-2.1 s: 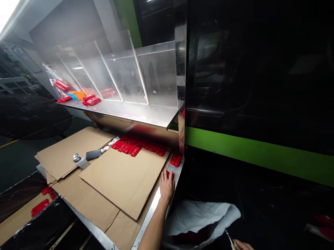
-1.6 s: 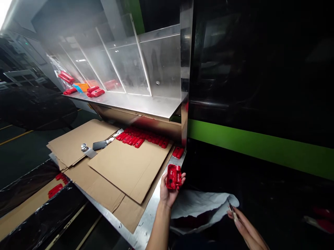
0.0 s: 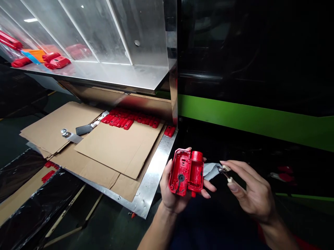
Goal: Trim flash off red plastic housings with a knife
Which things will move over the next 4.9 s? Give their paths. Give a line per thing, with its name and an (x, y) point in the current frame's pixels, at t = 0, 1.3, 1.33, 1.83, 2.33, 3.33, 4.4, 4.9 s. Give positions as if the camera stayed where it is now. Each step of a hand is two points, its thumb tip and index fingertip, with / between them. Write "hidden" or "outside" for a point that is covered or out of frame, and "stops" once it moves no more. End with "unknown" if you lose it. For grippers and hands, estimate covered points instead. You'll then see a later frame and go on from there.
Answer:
red plastic housing: (186, 172) (181, 166) (181, 166) (192, 168) (194, 168) (193, 167) hidden (206, 182)
cream-handled cutters: (228, 175) (221, 158) (221, 158) (208, 159) (205, 159) (204, 160) (222, 155) (208, 160)
left hand: (172, 158)/(192, 148) (169, 155)/(183, 147) (168, 155)/(182, 147) (180, 157)/(187, 149) (184, 158)/(186, 147) (190, 165)/(182, 147) unknown
right hand: (228, 182)/(223, 164) (222, 166)/(222, 151) (222, 166)/(222, 151) (206, 163)/(208, 151) (202, 161)/(204, 150) (202, 163)/(204, 151) (211, 165)/(217, 139) (206, 158)/(205, 157)

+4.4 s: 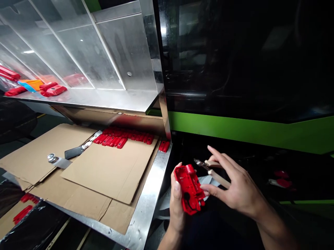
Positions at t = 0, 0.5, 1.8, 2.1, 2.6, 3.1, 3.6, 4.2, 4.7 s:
red plastic housing: hidden (199, 200) (183, 191) (182, 188) (189, 187) (197, 209) (195, 213) (203, 223) (189, 191)
cream-handled cutters: (210, 169) (199, 175) (278, 175) (234, 162) (228, 189) (202, 193) (200, 197) (202, 201) (216, 221)
right hand: (202, 180)/(204, 153) (197, 174)/(195, 173) (248, 163)/(253, 158) (225, 164)/(228, 157) (228, 196)/(219, 171) (212, 211)/(192, 198) (209, 222)/(191, 200) (213, 221)/(198, 206) (215, 215)/(208, 196)

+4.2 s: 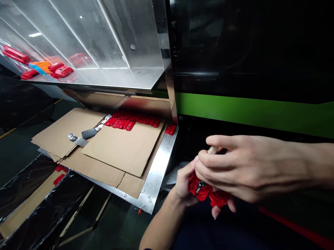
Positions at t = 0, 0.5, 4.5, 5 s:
red plastic housing: (206, 187) (195, 162) (136, 127) (136, 127)
cream-handled cutters: (206, 170) (218, 187) hidden hidden
left hand: (196, 156)/(216, 166) (182, 151)/(191, 137) (166, 135)/(164, 129) (174, 128)/(168, 124)
right hand: (215, 185)/(202, 175) (218, 182)/(212, 167) unknown

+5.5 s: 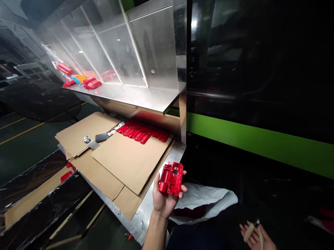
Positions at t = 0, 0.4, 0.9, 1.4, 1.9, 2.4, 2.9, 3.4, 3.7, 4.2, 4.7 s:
red plastic housing: (171, 178) (173, 192) (179, 198) (191, 205) (192, 203) (193, 204) (190, 203) (190, 215) (188, 217) (191, 217) (197, 223)
cream-handled cutters: (256, 232) (242, 204) (241, 207) (206, 210) (204, 207) (204, 208) (223, 203) (212, 235) (207, 239) (210, 240) (213, 243)
left hand: (161, 171)/(176, 166) (155, 181)/(176, 168) (161, 183)/(182, 171) (175, 191)/(189, 178) (178, 190)/(192, 177) (179, 189)/(196, 177) (174, 188)/(203, 190) (176, 187)/(207, 185) (176, 188)/(209, 204) (177, 189)/(212, 187) (184, 191)/(228, 243)
right hand: (261, 220)/(250, 221) (244, 201)/(236, 195) (246, 208)/(225, 195) (203, 217)/(204, 194) (201, 212)/(202, 193) (202, 211)/(204, 196) (218, 209)/(222, 185) (217, 233)/(204, 209) (214, 237)/(199, 223) (217, 242)/(203, 222) (221, 249)/(210, 229)

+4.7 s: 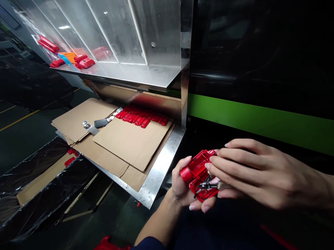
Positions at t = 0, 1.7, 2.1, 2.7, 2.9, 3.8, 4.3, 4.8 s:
red plastic housing: (201, 175) (204, 166) (182, 155) (181, 156) (185, 164) (197, 172) stops
cream-handled cutters: (215, 185) (237, 204) (242, 138) (236, 147) (225, 150) (205, 157) stops
left hand: (189, 155)/(227, 185) (201, 174)/(203, 145) (166, 153)/(184, 138) (163, 152)/(178, 137) (176, 169)/(172, 142) (198, 184)/(181, 147) (198, 186)/(178, 148) (200, 184)/(178, 146)
right hand: (222, 189)/(213, 175) (219, 178)/(225, 185) (237, 147)/(242, 139) (236, 154)/(228, 140) (227, 158)/(220, 143) (204, 160)/(202, 145) stops

